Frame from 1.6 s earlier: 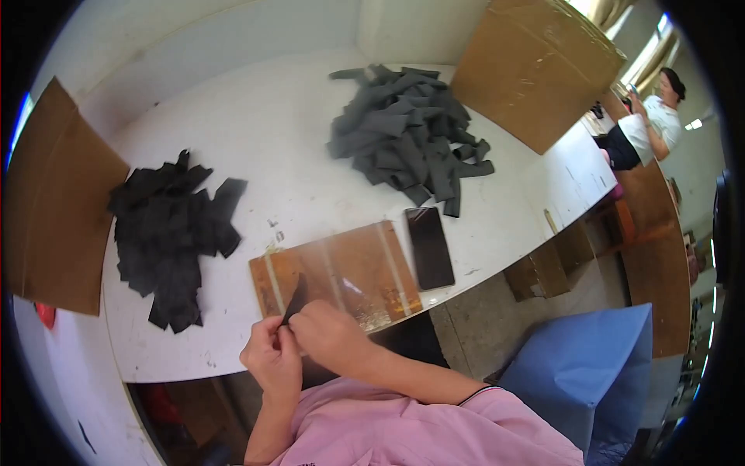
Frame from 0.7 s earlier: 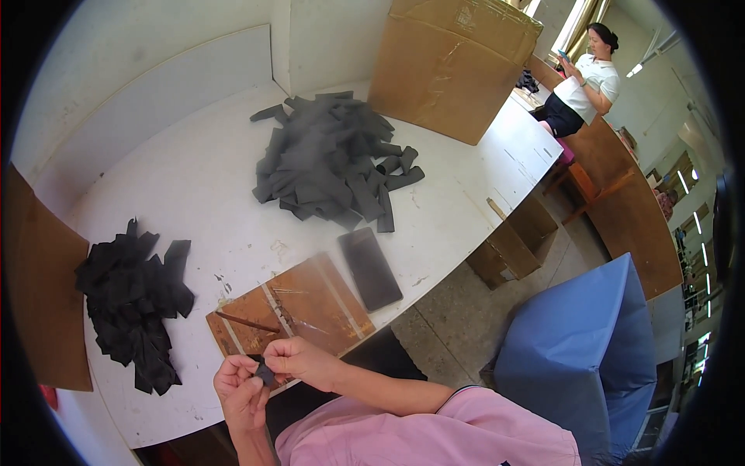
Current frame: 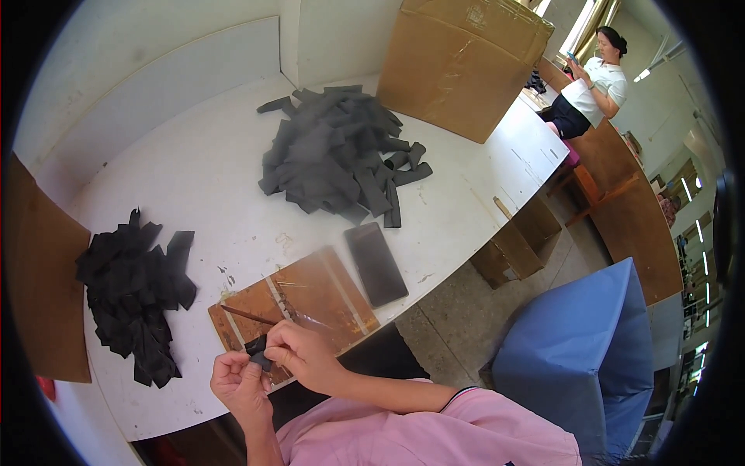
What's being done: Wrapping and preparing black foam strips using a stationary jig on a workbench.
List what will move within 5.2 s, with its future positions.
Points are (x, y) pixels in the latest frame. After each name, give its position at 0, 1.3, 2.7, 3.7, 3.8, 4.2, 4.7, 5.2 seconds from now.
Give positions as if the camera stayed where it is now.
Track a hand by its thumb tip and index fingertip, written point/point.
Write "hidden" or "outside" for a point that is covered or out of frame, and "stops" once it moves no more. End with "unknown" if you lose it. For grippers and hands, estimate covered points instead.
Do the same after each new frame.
black foam strip sleeve: (258, 352) (250, 308) (264, 304) (262, 162) (268, 150) stops
black foam strip sleeve: (179, 249) (179, 249) (179, 249) (179, 249) (179, 242) (185, 244) (233, 358) (375, 372)
left hand: (254, 361)/(245, 358) (240, 302)/(243, 293) (277, 309)/(269, 297) (219, 256)/(209, 248) (208, 246)/(187, 235) (183, 259)/(181, 257) (233, 374)/(231, 375) (368, 389)/(364, 388)
right hand: (269, 353)/(273, 349) (260, 291)/(267, 306) (268, 322)/(270, 315) (251, 200)/(245, 230) (283, 197)/(274, 216) (300, 339)/(308, 352) outside outside

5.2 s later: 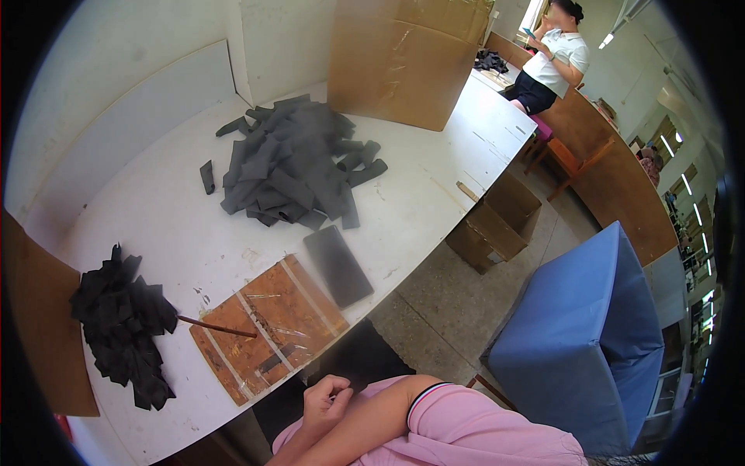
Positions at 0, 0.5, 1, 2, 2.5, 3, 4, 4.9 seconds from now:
black foam strip sleeve: (353, 373) (346, 366) (347, 360) (336, 363) (315, 356) (277, 344) (287, 366) (253, 345)
left hand: (349, 390)/(345, 389) (342, 379)/(337, 381) (344, 377)/(341, 379) (326, 376)/(324, 379) (317, 373)/(313, 376) (296, 360)/(291, 351) (281, 374)/(280, 374) (260, 366)/(246, 365)
right hand: outside outside outside outside outside (317, 361)/(304, 327) (292, 349)/(296, 341) (277, 356)/(273, 346)

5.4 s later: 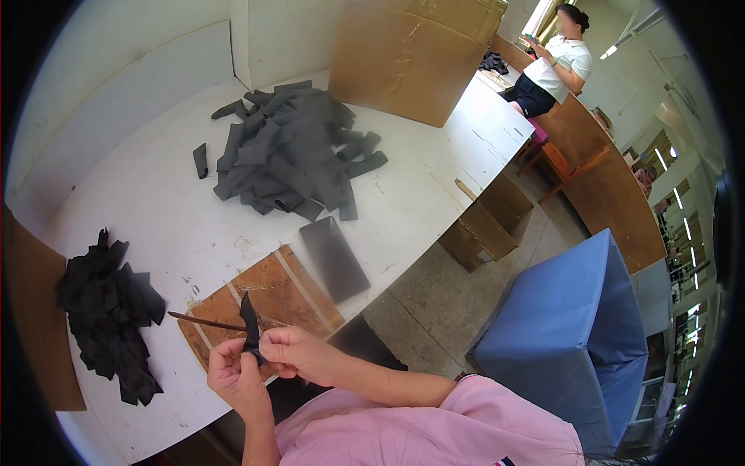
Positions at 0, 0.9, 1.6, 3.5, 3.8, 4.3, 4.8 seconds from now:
black foam strip sleeve: (251, 330) (249, 361) (260, 348) (241, 304) (239, 306) (238, 311) (219, 317)
left hand: (244, 352)/(234, 344) (241, 378)/(229, 352) (228, 355)/(227, 342) (239, 319)/(233, 317) (227, 318)/(224, 304) (202, 317)/(202, 301) (159, 331)/(166, 326)
right hand: (263, 346)/(267, 355) (255, 356)/(261, 358) (238, 331)/(244, 333) (236, 327)/(233, 322) (236, 325)/(225, 316) (234, 328)/(227, 316) (228, 331)/(241, 324)

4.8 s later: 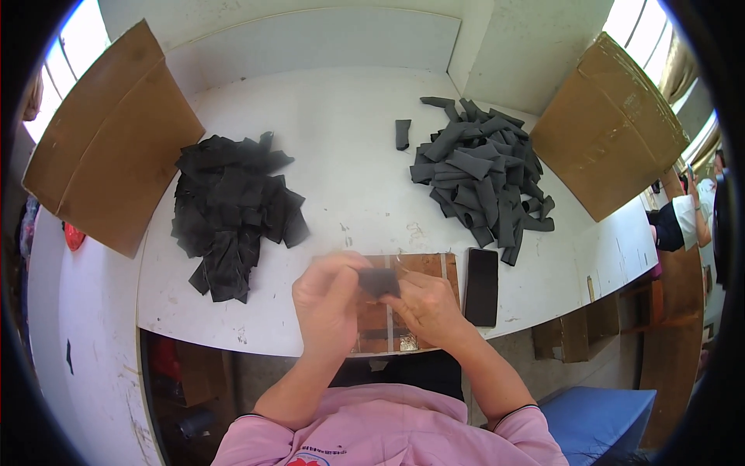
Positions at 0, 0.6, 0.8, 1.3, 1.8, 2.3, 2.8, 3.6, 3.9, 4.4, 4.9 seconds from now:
black foam strip sleeve: (377, 282) (409, 217) stops
black foam strip sleeve: hidden (289, 221) (285, 217) (370, 322) (394, 333) (396, 330) (372, 337) (356, 315) (365, 312) (352, 371) (379, 330)
black foam strip sleeve: hidden hidden (301, 201) (325, 238) stops
left hand: (348, 272)/(354, 271) (308, 234)/(301, 223) (299, 236)/(299, 230) (353, 353)/(356, 347) (369, 344)/(367, 339) (390, 337)/(385, 344) (355, 328)/(353, 329) (348, 346)/(346, 329) (342, 328)/(339, 316) (340, 378)/(369, 339) (379, 335)/(369, 325)
right hand: (386, 300)/(400, 301) (460, 210)/(436, 225) (428, 299)/(413, 311) (367, 323)/(364, 325) (382, 329)/(393, 326) (393, 332)/(401, 326) (370, 352)/(384, 329) (361, 336)/(360, 335) (360, 329)/(363, 344) (363, 352)/(365, 360) (386, 338)/(393, 336)

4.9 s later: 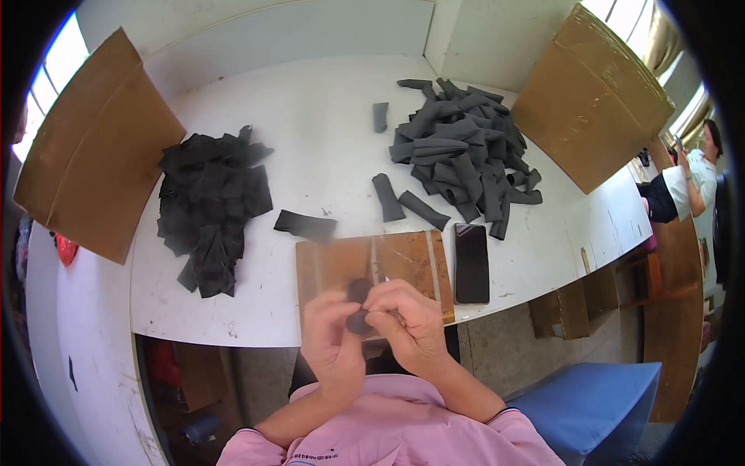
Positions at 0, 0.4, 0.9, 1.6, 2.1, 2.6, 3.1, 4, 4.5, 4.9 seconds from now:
black foam strip sleeve: (360, 309) (357, 297) (357, 227) (366, 265) (360, 258) (358, 255) (376, 255) (354, 257) (447, 112) (447, 112)
left hand: (360, 314)/(349, 306) (332, 297)/(353, 236) (333, 226)/(360, 202) (350, 267)/(354, 245) (342, 257)/(339, 234) (350, 269)/(346, 270) (393, 269)/(390, 262) (320, 252)/(334, 245) (289, 212)/(282, 201) (292, 241)/(290, 237)
right hand: (367, 317)/(375, 314) (379, 262)/(384, 280) (368, 221)/(368, 240) (371, 250)/(373, 265) (373, 254)/(371, 269) (369, 276)/(380, 270) (371, 279)/(372, 266) (365, 278)/(379, 278) (437, 165)/(423, 191) (389, 321)/(393, 318)

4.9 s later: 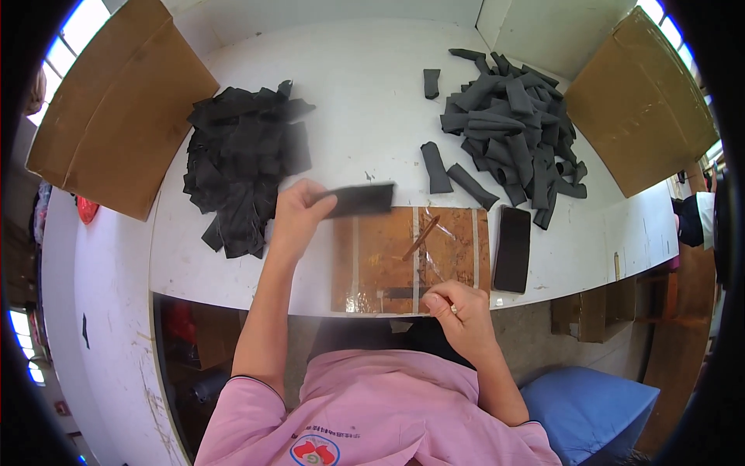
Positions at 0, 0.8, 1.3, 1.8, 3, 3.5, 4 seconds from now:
black foam strip sleeve: (355, 200) (391, 335) (386, 329) (389, 327) (386, 270) (383, 271) (402, 303)
left hand: (332, 203)/(330, 198) (373, 317)/(378, 300) (369, 320)/(370, 315) (375, 323)/(374, 319) (371, 295)/(365, 277) (362, 285)/(353, 272) (379, 304)/(380, 292)
right hand: (429, 300)/(433, 298) (403, 333)/(409, 325) (404, 328)/(405, 321) (407, 329)/(410, 324) (386, 287)/(383, 289) (392, 280)/(387, 292) (415, 296)/(417, 294)

